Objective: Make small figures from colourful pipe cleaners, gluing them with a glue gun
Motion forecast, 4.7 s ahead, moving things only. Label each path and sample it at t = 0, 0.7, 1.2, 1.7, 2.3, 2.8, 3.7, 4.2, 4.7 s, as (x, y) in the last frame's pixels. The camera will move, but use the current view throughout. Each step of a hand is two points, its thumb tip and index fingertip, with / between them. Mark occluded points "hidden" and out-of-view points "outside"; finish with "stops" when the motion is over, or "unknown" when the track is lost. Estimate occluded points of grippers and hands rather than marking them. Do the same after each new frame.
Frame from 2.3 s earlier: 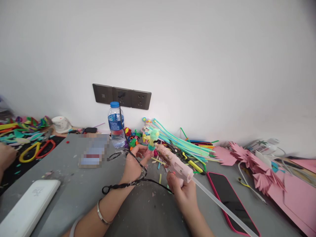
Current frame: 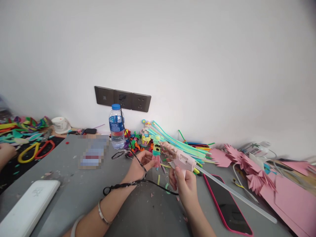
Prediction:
pink hot glue gun: (180, 157) (174, 159) (174, 158) (172, 160) (173, 159) (175, 159) (187, 117) (191, 120) (194, 137)
left hand: (159, 160)/(155, 159) (157, 157)/(151, 157) (157, 158)/(150, 156) (156, 157)/(150, 156) (156, 157)/(149, 156) (156, 158)/(151, 156) (158, 162)/(155, 158) (162, 165)/(158, 160) (159, 162)/(154, 158)
right hand: (176, 165)/(177, 184) (170, 166)/(173, 182) (169, 167)/(172, 183) (168, 167)/(170, 182) (168, 168)/(170, 182) (171, 167)/(173, 182) (192, 122)/(172, 127) (198, 129)/(173, 130) (198, 141)/(180, 145)

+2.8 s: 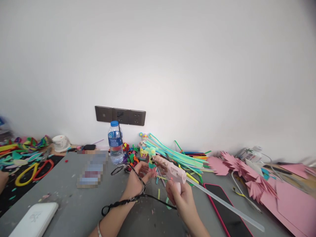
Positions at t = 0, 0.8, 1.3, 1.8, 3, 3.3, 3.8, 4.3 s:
pink hot glue gun: (172, 170) (173, 133) (175, 136) (182, 150) (177, 169) (176, 169) (172, 140) (65, 146)
green and pink pipe cleaner figure: (152, 162) (154, 163) (158, 166) (156, 164) (153, 162) (153, 162) (156, 164) hidden
left hand: (155, 171)/(150, 170) (157, 175)/(153, 171) (161, 178)/(157, 173) (157, 175)/(153, 171) (154, 171)/(151, 168) (154, 171)/(151, 167) (157, 174)/(154, 171) unknown
right hand: (168, 179)/(173, 195) (177, 137)/(163, 142) (181, 143)/(163, 144) (184, 153)/(172, 157) (177, 175)/(173, 184) (176, 176)/(173, 187) (173, 148)/(165, 154) (72, 157)/(81, 144)

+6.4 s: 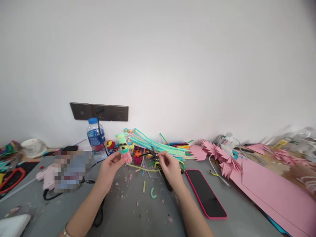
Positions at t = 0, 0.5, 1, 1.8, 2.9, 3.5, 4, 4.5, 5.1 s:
green and pink pipe cleaner figure: (124, 148) (137, 188) (128, 173) (122, 155) (126, 176) (125, 178) (122, 180) stops
pale yellow pipe cleaner: (143, 169) (143, 169) (143, 169) (137, 170) (158, 165) (158, 164) (164, 168) (182, 176) (188, 166)
beige pipe cleaner: hidden hidden hidden hidden (163, 168) (165, 169) (166, 170) (165, 176) (167, 180)
left hand: (126, 158)/(125, 154) (131, 194)/(128, 195) (128, 181)/(124, 181) (123, 163)/(122, 162) (127, 179)/(123, 181) (124, 180)/(118, 178) (124, 173)/(119, 175) (121, 157)/(115, 165) (134, 167)/(135, 170)
right hand: (160, 156)/(158, 158) (173, 152)/(170, 153) (150, 167)/(148, 169) (143, 170)/(140, 172) (168, 151)/(170, 156) (170, 150)/(170, 159) (171, 151)/(166, 158) (194, 150)/(184, 167) (223, 152)/(214, 166)

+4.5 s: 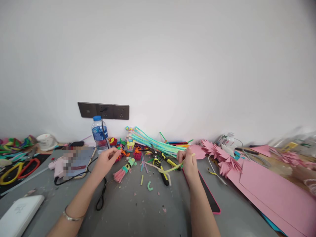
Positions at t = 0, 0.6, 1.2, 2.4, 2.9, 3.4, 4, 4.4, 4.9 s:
pale yellow pipe cleaner: (174, 169) (181, 160) (150, 157) (141, 172) (143, 172) (145, 170) (154, 164) (153, 165) (151, 171)
beige pipe cleaner: (161, 170) (163, 174) (169, 190) stops
left hand: (121, 151)/(116, 158) (133, 160)/(133, 163) (152, 178)/(152, 190) (143, 165)/(146, 170) (145, 167)/(143, 156) (146, 167)/(144, 158) (150, 176)/(150, 182) (152, 180)/(146, 189) (153, 185)/(153, 195)
right hand: (189, 147)/(180, 163) (217, 149)/(208, 163) (169, 148)/(168, 148) (140, 177)/(139, 178) (139, 177)/(142, 174) (142, 172)/(142, 172) (148, 165)/(149, 165) (148, 166)/(151, 168) (143, 173)/(149, 172)

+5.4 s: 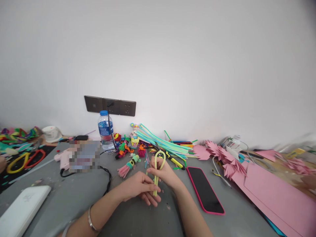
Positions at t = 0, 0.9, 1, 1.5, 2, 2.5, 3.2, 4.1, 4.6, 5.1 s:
pale yellow pipe cleaner: (158, 170) (163, 169) (163, 170) (164, 171) (158, 160) (155, 154) (147, 148) (146, 148) (148, 150) (148, 151)
beige pipe cleaner: (175, 188) (175, 188) (175, 188) (175, 188) (175, 188) (164, 179) (160, 179) stops
yellow and black snips: (170, 159) (170, 159) (170, 159) (170, 159) (170, 159) (170, 159) (164, 159) (175, 156) (171, 163) (170, 165)
left hand: (161, 188)/(161, 194) (159, 181)/(150, 194) (159, 181)/(150, 195) (159, 180)/(150, 194) (154, 170)/(148, 183) (151, 166)/(149, 178) (147, 161)/(148, 168) (144, 161)/(145, 165) stops
right hand: (146, 170)/(156, 169) (160, 151)/(163, 166) (164, 149)/(166, 165) (175, 146)/(173, 161) (182, 146)/(181, 160) (158, 161)/(159, 168) (163, 164)/(167, 151) (178, 151)/(162, 154) (170, 159)/(159, 164) (171, 163)/(162, 164)

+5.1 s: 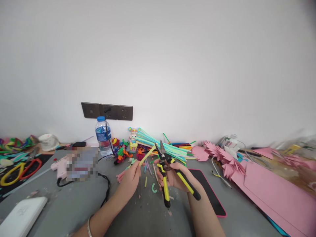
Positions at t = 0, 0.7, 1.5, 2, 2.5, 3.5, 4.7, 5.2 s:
pale yellow pipe cleaner: (147, 155) (148, 154) (153, 158) (142, 150) (149, 154) (159, 163) (156, 159) (160, 162)
yellow and black snips: (168, 169) (168, 169) (171, 164) (169, 170) (165, 180) stops
left hand: (142, 166)/(145, 167) (142, 166)/(146, 170) (143, 168)/(146, 174) (145, 163)/(145, 167) (148, 168)/(149, 174) (148, 167)/(147, 167) (147, 167)/(146, 171) (144, 165)/(143, 167)
right hand: (170, 166)/(161, 168) (169, 165)/(162, 167) (168, 156)/(165, 158) (161, 166)/(165, 161) unknown

